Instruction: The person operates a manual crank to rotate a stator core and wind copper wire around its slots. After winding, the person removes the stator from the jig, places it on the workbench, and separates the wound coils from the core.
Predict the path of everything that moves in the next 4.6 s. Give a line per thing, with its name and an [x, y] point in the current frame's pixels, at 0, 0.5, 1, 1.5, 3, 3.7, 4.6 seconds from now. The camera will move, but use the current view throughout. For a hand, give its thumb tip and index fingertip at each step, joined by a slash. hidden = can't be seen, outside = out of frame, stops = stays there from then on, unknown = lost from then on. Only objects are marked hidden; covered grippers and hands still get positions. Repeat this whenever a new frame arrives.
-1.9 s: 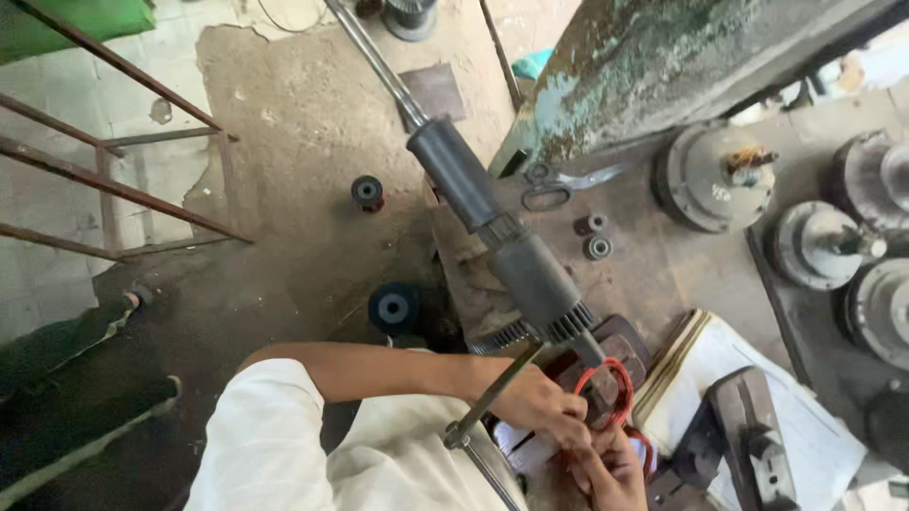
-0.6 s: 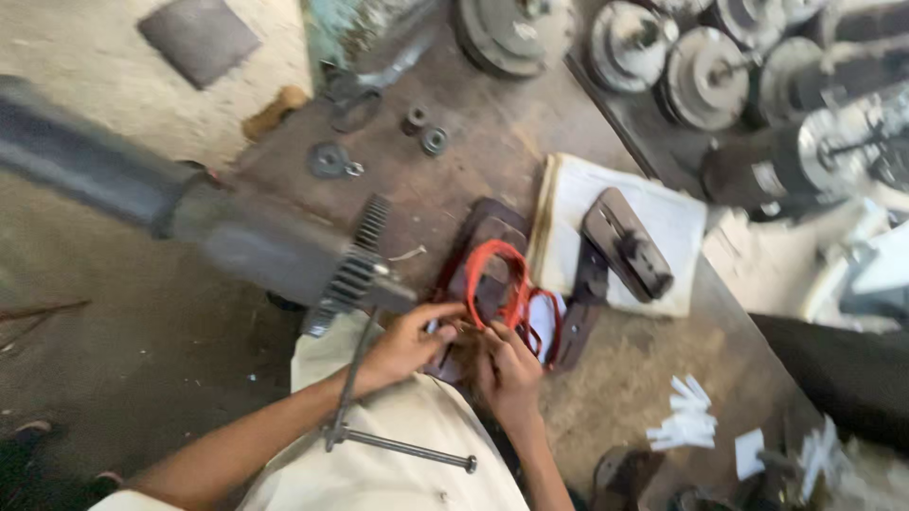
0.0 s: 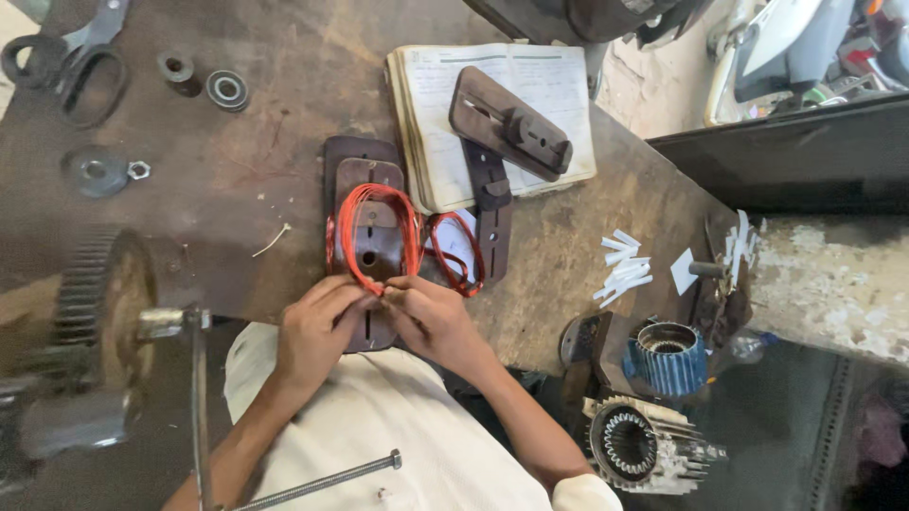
red copper wire coil: [379, 238] [380, 235] [389, 235] [390, 231] [475, 255] stops
brown slotted wooden winding plate: [369, 255] [369, 255] [369, 255] [369, 255] [379, 260] [381, 255] [501, 124]
large red copper wire coil: [331, 244] [331, 244] [331, 244] [331, 244] hidden [351, 237] [361, 252]
left hand: [363, 301]/[372, 280] [366, 309]/[386, 289] [390, 286]/[389, 280] [396, 282]/[393, 274] [364, 265]/[365, 243] [340, 253]/[342, 227] [341, 248]/[325, 218]
right hand: [392, 304]/[395, 293] [398, 306]/[396, 297] [400, 310]/[404, 295] [401, 297]/[409, 279] [400, 242]/[401, 186] [397, 240]/[395, 156] [526, 142]/[581, 143]

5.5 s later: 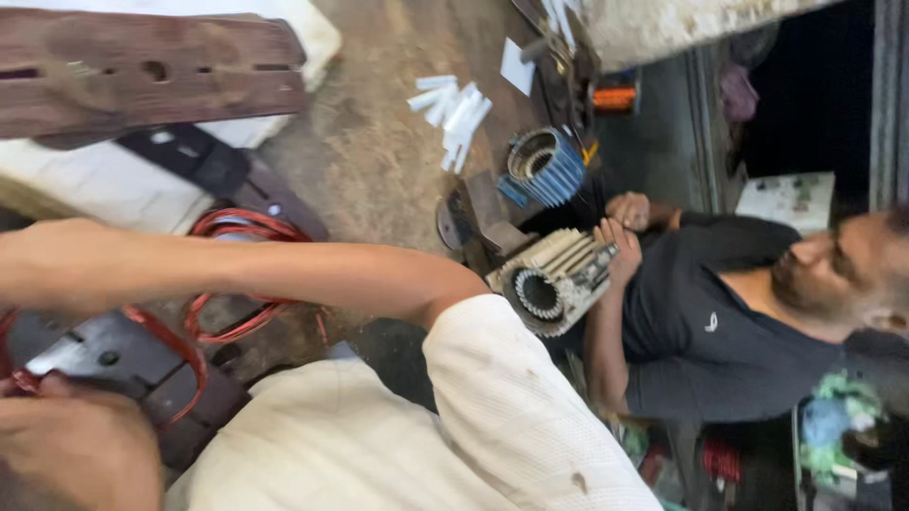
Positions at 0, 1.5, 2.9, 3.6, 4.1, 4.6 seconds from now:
large red copper wire coil: [102, 362] [86, 356] [91, 329] [84, 333] [96, 331] [91, 330]
left hand: [73, 396]/[39, 403] [29, 358]/outside [12, 397]/[77, 391] [25, 399]/[83, 393] [136, 419]/[82, 419] [152, 430]/[138, 397]
right hand: [40, 306]/[14, 288] [20, 329]/outside [223, 343]/[206, 338] [210, 355]/[189, 343] [206, 352]/[196, 347] [194, 360]/[182, 357]

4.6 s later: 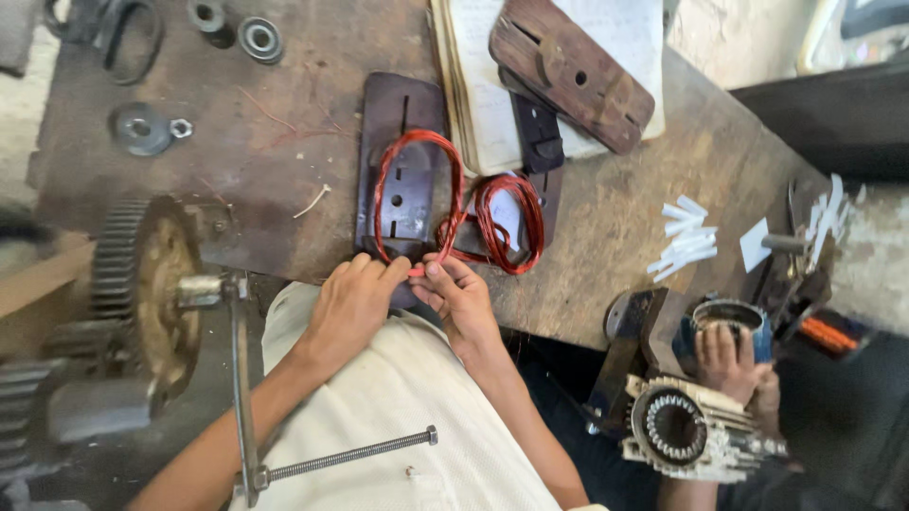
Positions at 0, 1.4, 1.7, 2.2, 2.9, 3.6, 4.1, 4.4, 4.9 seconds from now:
large red copper wire coil: [418, 203] [405, 211] [404, 219] [397, 205] [422, 206] [401, 197] [430, 201] [438, 221] [433, 213]
left hand: [390, 286]/[403, 260] [366, 282]/[385, 266] [373, 288]/[380, 274] [368, 284]/[368, 280] [396, 275]/[397, 267] [339, 268]/[359, 253] [397, 243]/[397, 232] [426, 265]/[415, 251] [395, 287]/[407, 269]
right hand: [434, 267]/[427, 259] [289, 156]/[276, 140] [300, 131]/[275, 111] [412, 232]/[408, 224] [416, 280]/[415, 276] [398, 280]/[403, 273] [413, 301]/[412, 292] [418, 299]/[427, 297] [416, 300]/[419, 294]

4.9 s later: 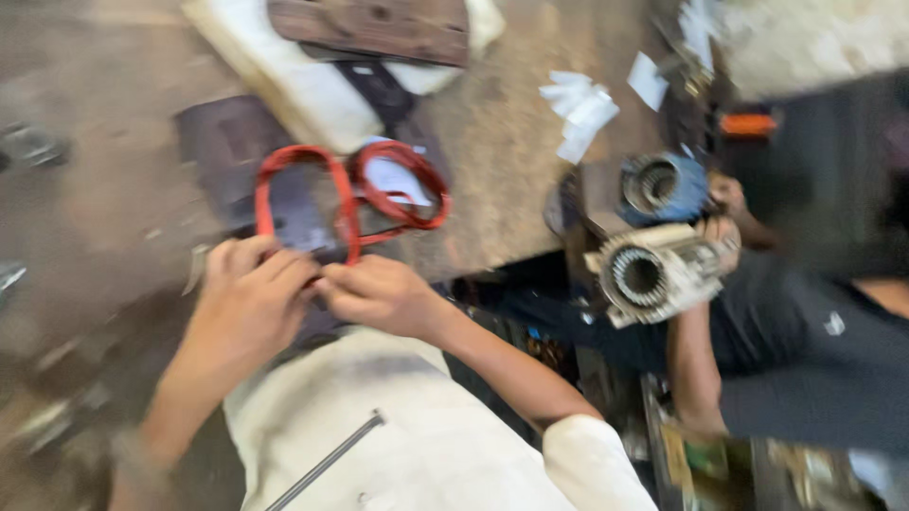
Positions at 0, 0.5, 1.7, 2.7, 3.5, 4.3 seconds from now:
red copper wire coil: [401, 185] [401, 185] [401, 185] [401, 185] [401, 185] [420, 191]
large red copper wire coil: [307, 213] [301, 203] [317, 211] [294, 221] [304, 246] [308, 251]
left hand: [309, 298]/[309, 277] [303, 284]/[307, 257] [327, 255]/[322, 242] [323, 291]/[321, 273] [304, 336]/[298, 324] [292, 275]/[258, 265]
right hand: [331, 300]/[328, 293] [337, 281]/[337, 272] [340, 281]/[343, 262] [329, 286]/[332, 267] [391, 270]/[377, 252] [446, 206]/[440, 189]

